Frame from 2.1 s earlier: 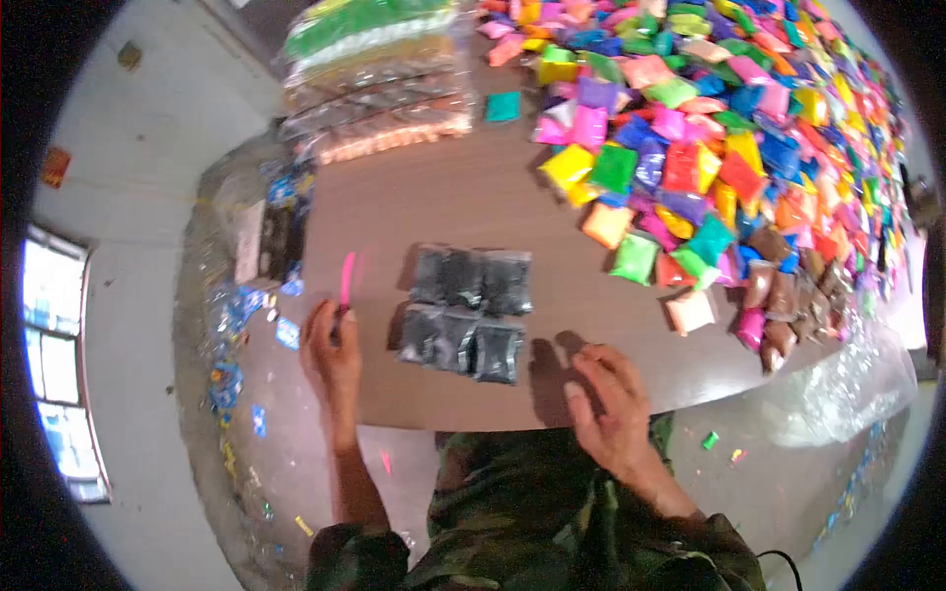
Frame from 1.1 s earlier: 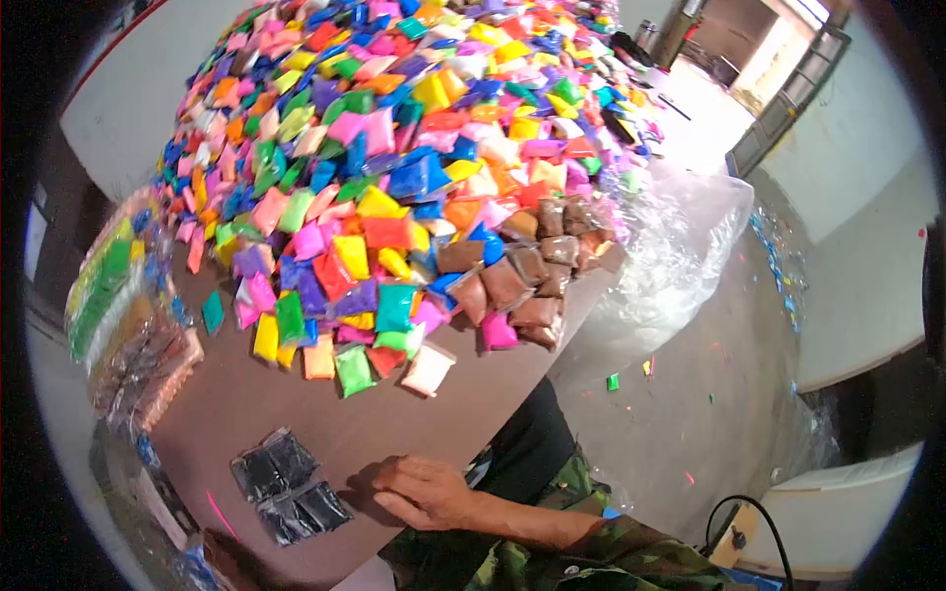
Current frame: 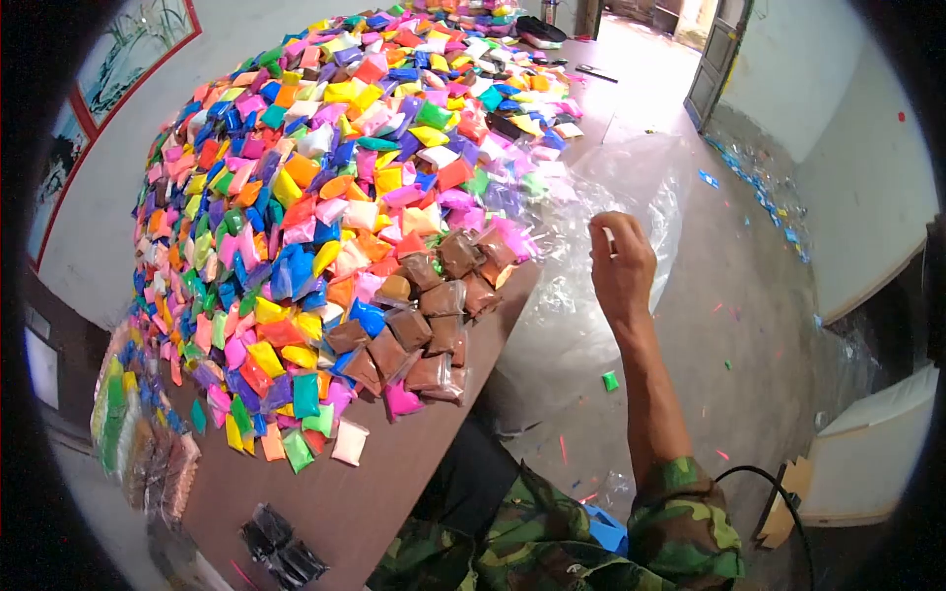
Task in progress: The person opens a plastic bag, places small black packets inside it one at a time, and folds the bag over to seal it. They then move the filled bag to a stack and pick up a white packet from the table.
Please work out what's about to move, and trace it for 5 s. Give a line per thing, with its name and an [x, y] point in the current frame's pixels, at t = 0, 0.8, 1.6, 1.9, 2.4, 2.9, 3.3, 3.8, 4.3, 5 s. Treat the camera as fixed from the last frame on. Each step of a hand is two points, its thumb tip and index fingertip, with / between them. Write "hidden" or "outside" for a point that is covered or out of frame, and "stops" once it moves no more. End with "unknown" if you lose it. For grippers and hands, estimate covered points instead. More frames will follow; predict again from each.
clear plastic bag: [569, 244] [488, 310] [358, 554] [359, 586] outside outside outside outside outside outside
left hand: [240, 523]/[241, 522] [239, 537]/[239, 531] [273, 550]/[276, 536] [292, 583]/[284, 564] outside/[316, 579] outside outside outside outside outside
right hand: [598, 226]/[598, 223] [542, 304]/[532, 272] [431, 548]/[427, 536] [390, 572]/[373, 565] [389, 568]/[357, 588] outside outside [430, 586]/[410, 585] [431, 574]/[420, 569] outside

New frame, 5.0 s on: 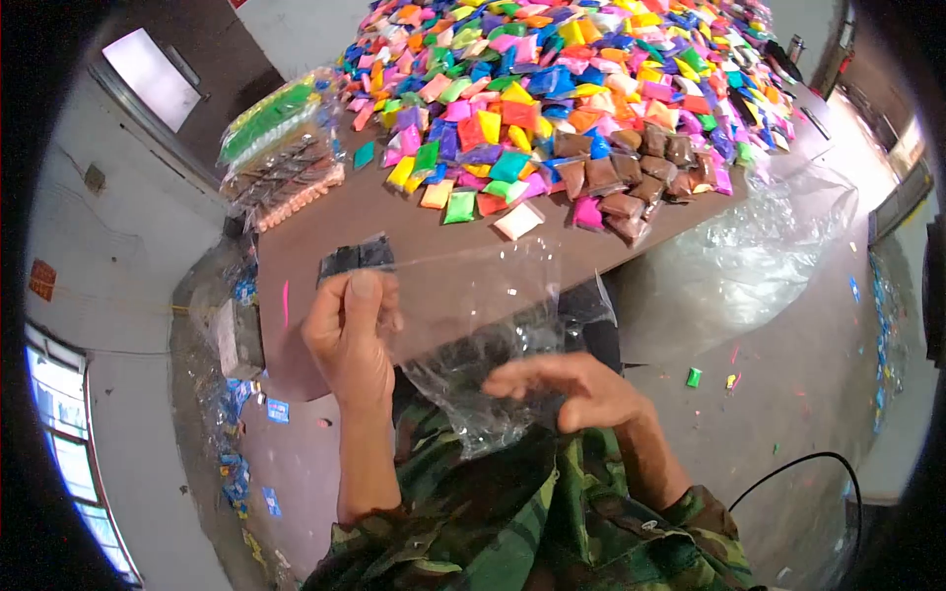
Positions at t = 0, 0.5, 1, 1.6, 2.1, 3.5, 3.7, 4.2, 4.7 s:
clear plastic bag: [476, 340] [460, 335] [566, 300] [575, 299] [574, 302] [544, 289] [555, 280] [558, 282] [546, 312]
left hand: [361, 273]/[371, 287] [355, 234]/[378, 230] [445, 355]/[446, 344] [448, 367]/[450, 365] [463, 373]/[461, 370] [471, 315]/[482, 322] [473, 333]/[483, 333] [462, 335]/[468, 347] [477, 377]/[474, 370]
right hand: [546, 415]/[499, 375] [508, 427]/[490, 433] [545, 378]/[514, 361] [593, 379]/[560, 382] [605, 339]/[548, 307] [545, 376]/[525, 363] [549, 363]/[529, 358] [546, 366]/[519, 356] [608, 331]/[592, 301]

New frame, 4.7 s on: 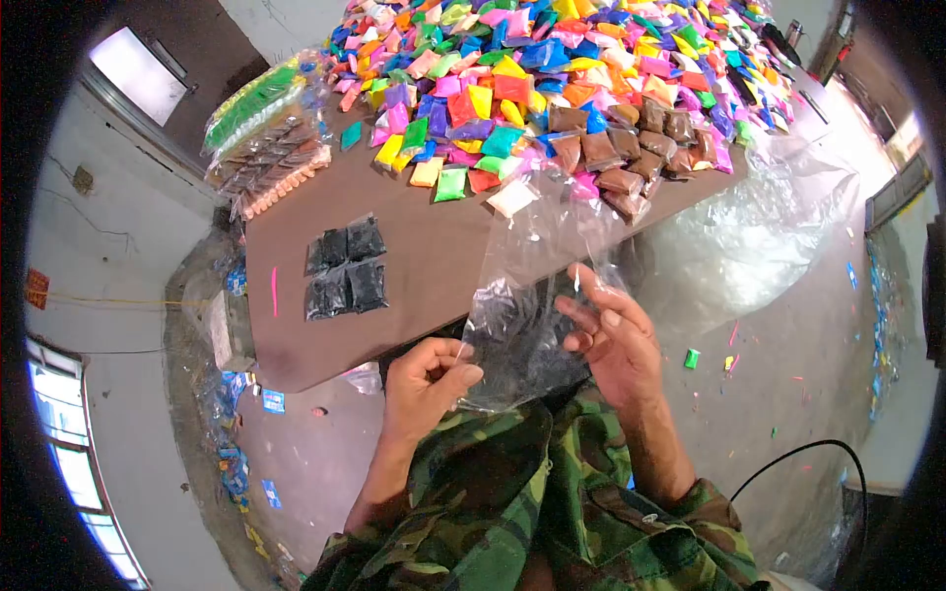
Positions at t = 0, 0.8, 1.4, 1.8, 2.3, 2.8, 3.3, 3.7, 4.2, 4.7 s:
clear plastic bag: [544, 293] [568, 276] [574, 276] [580, 287] [555, 279] [527, 282] [515, 241] [486, 221] [480, 194] [428, 198]
left hand: [471, 363]/[468, 355] [483, 398]/[479, 371] [471, 386]/[469, 380] [471, 389]/[471, 384] [471, 374]/[473, 374] [468, 311]/[479, 311] [447, 273]/[460, 281] [417, 248]/[428, 251] [382, 266]/[373, 251] [368, 292]/[359, 259]
right hand: [610, 312]/[593, 280] [670, 267]/[635, 231] [672, 249]/[646, 218] [693, 237]/[674, 213] [635, 261]/[606, 241] [562, 284]/[542, 270] [600, 245]/[588, 235] [584, 254]/[591, 234] [559, 205]/[559, 190] [507, 180]/[506, 162]

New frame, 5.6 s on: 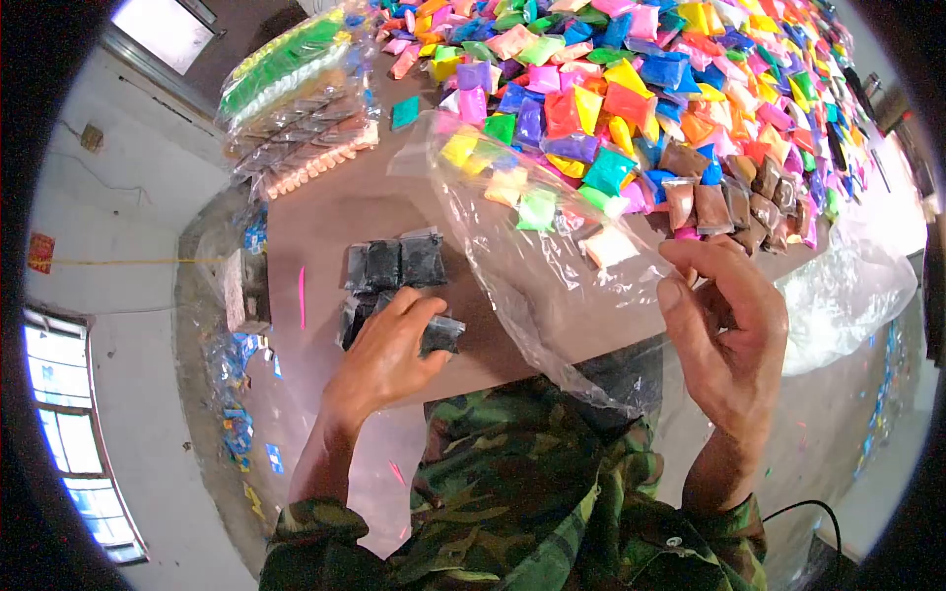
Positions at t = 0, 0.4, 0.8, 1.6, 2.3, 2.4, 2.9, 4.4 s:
clear plastic bag: [550, 266] [529, 238] [461, 244] [552, 224] [539, 219] [541, 225] [544, 230] [529, 242]
small stack of black packets: [440, 334] [412, 337] [487, 301] [546, 252] [570, 265] [565, 269] [573, 300] [575, 318]
left hand: [443, 355]/[438, 307] [430, 358]/[413, 319] [502, 328]/[471, 264] [578, 280]/[550, 235] [605, 243]/[581, 228] [582, 251]/[555, 242] [595, 273]/[570, 266] [574, 301]/[582, 268]
right hand: [672, 295]/[673, 255] [659, 272]/[656, 233] [604, 273]/[592, 242] [647, 268]/[646, 192] [576, 330]/[596, 270] [576, 330]/[597, 269] [566, 328]/[598, 255] [553, 352]/[600, 261]

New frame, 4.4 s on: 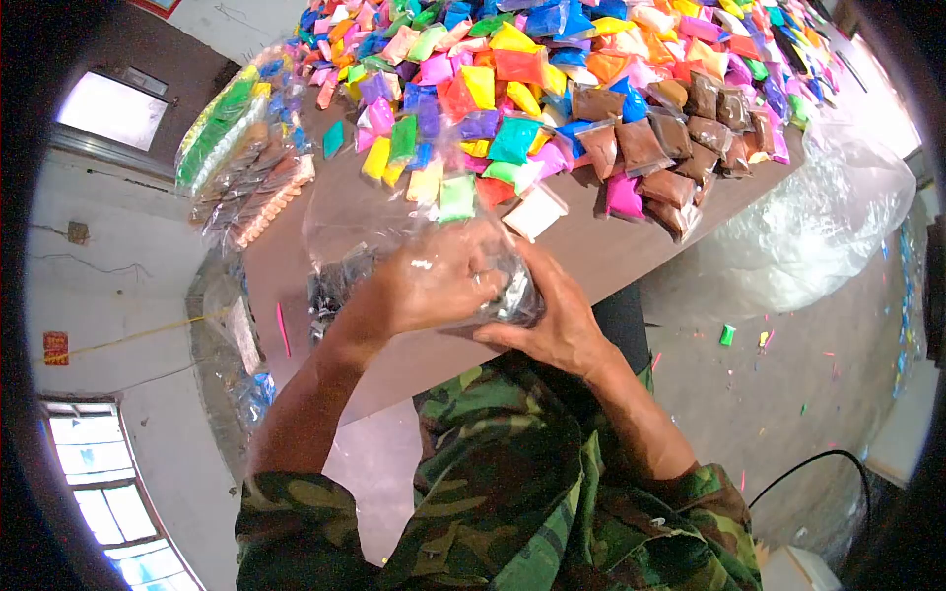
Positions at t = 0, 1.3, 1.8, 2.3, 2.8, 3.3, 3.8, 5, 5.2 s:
clear plastic bag: [429, 236] [452, 234] [450, 233] [439, 237] [422, 237] stops
small stack of black packets: [516, 297] [535, 285] [535, 289] [530, 292] [524, 298] stops
small stack of black packets: hidden [355, 340] [360, 340] [317, 355] [452, 271] [478, 281] [481, 285] [489, 283] [488, 288]
left hand: [494, 282]/[498, 246] [347, 337]/[333, 327] [365, 348]/[343, 315] [322, 370]/[307, 345] [463, 288]/[432, 255] [471, 305]/[464, 259] [462, 307]/[474, 257] [470, 293]/[465, 270] [477, 297]/[473, 275]
right hand: [483, 338]/[508, 236] [502, 317]/[527, 237] [501, 324]/[523, 243] [490, 325]/[521, 247] [488, 330]/[509, 250] [489, 328]/[509, 251] [488, 328]/[506, 248] stops

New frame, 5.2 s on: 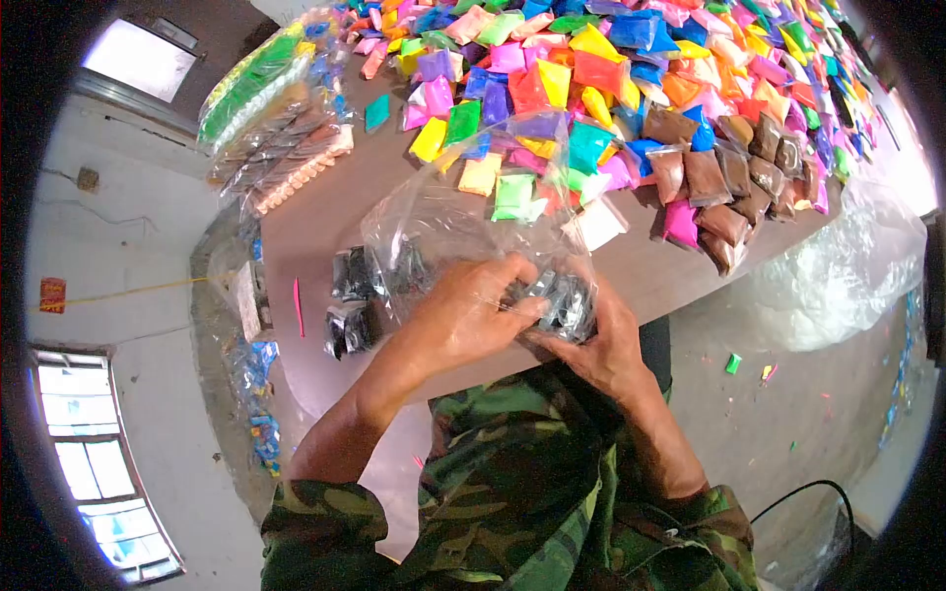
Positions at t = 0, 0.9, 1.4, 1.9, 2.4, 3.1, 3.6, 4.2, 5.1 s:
clear plastic bag: [482, 229] [480, 234] [493, 246] [501, 242] [497, 243] [489, 237] [485, 235] [486, 242] [504, 249]
small stack of black packets: [349, 329] [349, 329] [349, 329] [348, 336] [361, 339] [463, 277] [510, 285] [510, 285] [518, 287]
left hand: [533, 306]/[528, 282] [533, 294]/[516, 288] [320, 330]/[316, 326] [336, 336]/[327, 329] [359, 337]/[346, 322] [485, 297]/[450, 262] [511, 302]/[503, 256] [511, 300]/[499, 264] [329, 268]/[325, 250]

